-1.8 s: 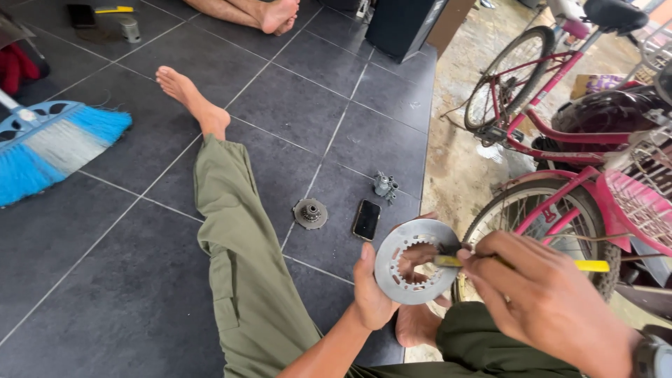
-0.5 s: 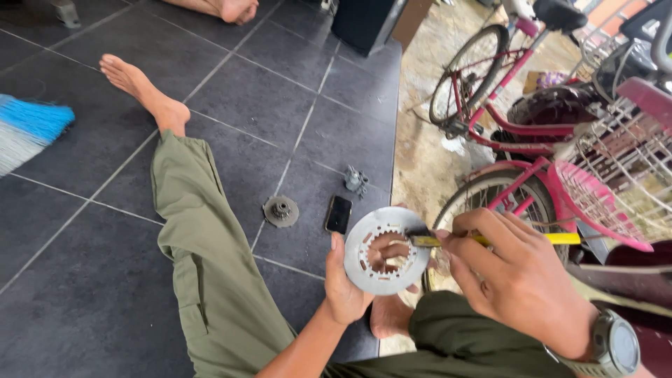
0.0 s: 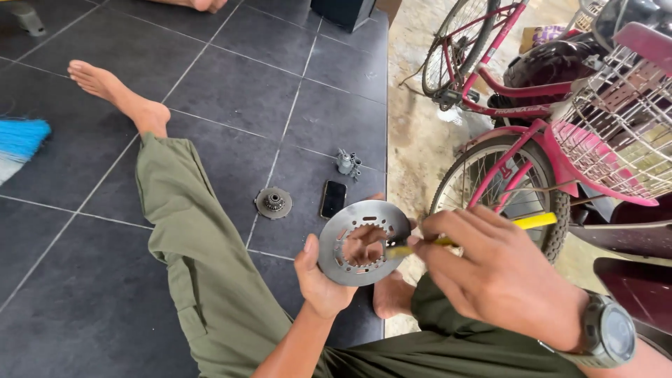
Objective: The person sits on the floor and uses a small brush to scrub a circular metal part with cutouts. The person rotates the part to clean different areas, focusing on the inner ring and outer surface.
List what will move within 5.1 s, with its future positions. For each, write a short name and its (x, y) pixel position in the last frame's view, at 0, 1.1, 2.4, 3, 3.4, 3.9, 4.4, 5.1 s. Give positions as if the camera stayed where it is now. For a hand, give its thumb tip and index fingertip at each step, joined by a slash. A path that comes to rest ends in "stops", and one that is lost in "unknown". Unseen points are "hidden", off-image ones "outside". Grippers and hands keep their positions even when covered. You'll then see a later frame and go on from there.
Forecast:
circular metal clutch plate: (364, 243) (373, 240) (376, 241) (374, 241) (366, 240) (355, 240) (357, 240) (378, 241)
small yellow-handled brush: (469, 235) (462, 228) (459, 251) (465, 244) (442, 254) (449, 227) (439, 235) (463, 246)
left hand: (311, 235)/(377, 202) (320, 230)/(381, 197) (326, 228)/(387, 195) (323, 229)/(383, 196) (314, 228)/(376, 193) (302, 227)/(367, 190) (303, 227)/(368, 194) (329, 223)/(387, 196)
right hand: (422, 258)/(428, 255) (425, 244)/(422, 246) (420, 264)/(424, 267) (426, 257)/(430, 257) (405, 271)/(405, 266) (408, 242)/(412, 241) (394, 250)/(413, 257) (431, 262)/(430, 264)

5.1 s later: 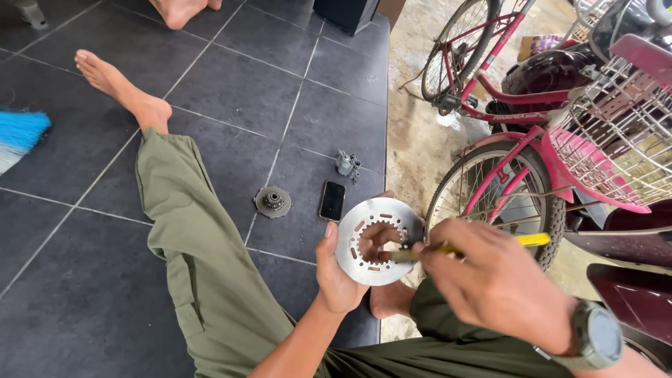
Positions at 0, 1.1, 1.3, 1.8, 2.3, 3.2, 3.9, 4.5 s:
circular metal clutch plate: (379, 242) (363, 234) (367, 239) (373, 234) (374, 234) (381, 233) (366, 225) (391, 245)
small yellow-handled brush: (464, 248) (449, 225) (437, 247) (455, 229) (464, 223) (465, 249) (436, 242) (408, 240)
left hand: (332, 222)/(388, 197) (312, 224)/(368, 200) (313, 222)/(381, 196) (321, 217)/(380, 210) (327, 216)/(390, 221) (336, 214)/(398, 222) (340, 265)/(362, 179) (416, 303)/(323, 212)
right hand: (432, 262)/(431, 265) (412, 238)/(415, 238) (402, 269)/(400, 264) (417, 243)/(427, 245) (433, 231)/(436, 230) (425, 258)/(435, 258) (412, 252)/(410, 248) (415, 260)/(412, 239)

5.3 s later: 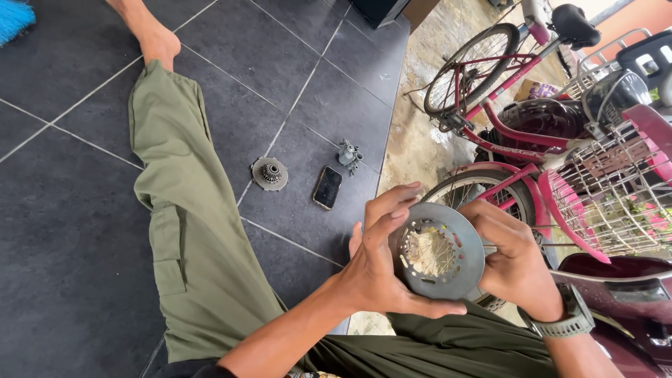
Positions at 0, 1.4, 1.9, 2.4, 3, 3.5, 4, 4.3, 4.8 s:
circular metal clutch plate: (438, 252) (390, 216) (412, 232) (415, 234) (411, 233) (404, 234) (405, 239) (402, 236) (401, 235)
small yellow-handled brush: hidden (513, 232) (482, 248) (502, 219) (497, 221) (537, 214) (505, 225) (499, 228) (532, 222)
left hand: (458, 310)/(403, 212) (339, 195)/(395, 158) (386, 247)/(411, 176) (388, 254)/(407, 182) (372, 235)/(404, 178) (358, 214)/(406, 178) (359, 220)/(422, 184) (357, 214)/(423, 182) (359, 198)/(429, 183)
right hand: (460, 241)/(469, 249) (499, 237)/(501, 230) (465, 258)/(449, 247) (476, 236)/(454, 234) (453, 241)/(444, 235) (476, 211)/(485, 232) (445, 244)/(451, 248) (435, 244)/(449, 256) (460, 231)/(485, 259)

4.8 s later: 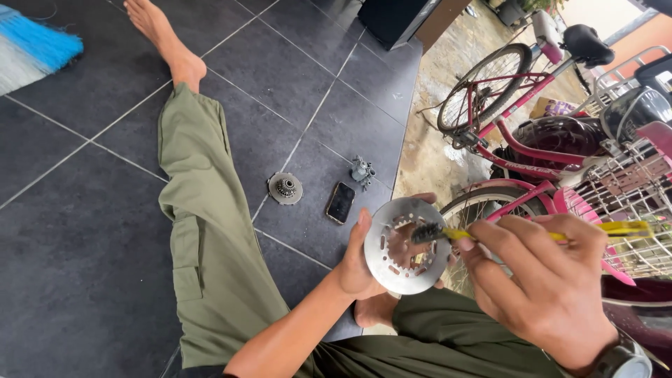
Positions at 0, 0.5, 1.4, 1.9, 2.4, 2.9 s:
circular metal clutch plate: (407, 246) (408, 254) (403, 246) (402, 236) (400, 234) (401, 230)
small yellow-handled brush: (528, 231) (526, 235) (497, 244) (498, 243) (501, 242) (489, 241)
left hand: (366, 210)/(435, 197) (370, 214)/(442, 215) (368, 214)/(438, 204) (372, 215)/(424, 191) (365, 198)/(424, 189) (368, 201)/(418, 179)
right hand: (460, 239)/(484, 267) (463, 241)/(484, 274) (443, 254)/(451, 256) (443, 243)/(452, 256) (443, 236)/(455, 266) (447, 238)/(460, 245)

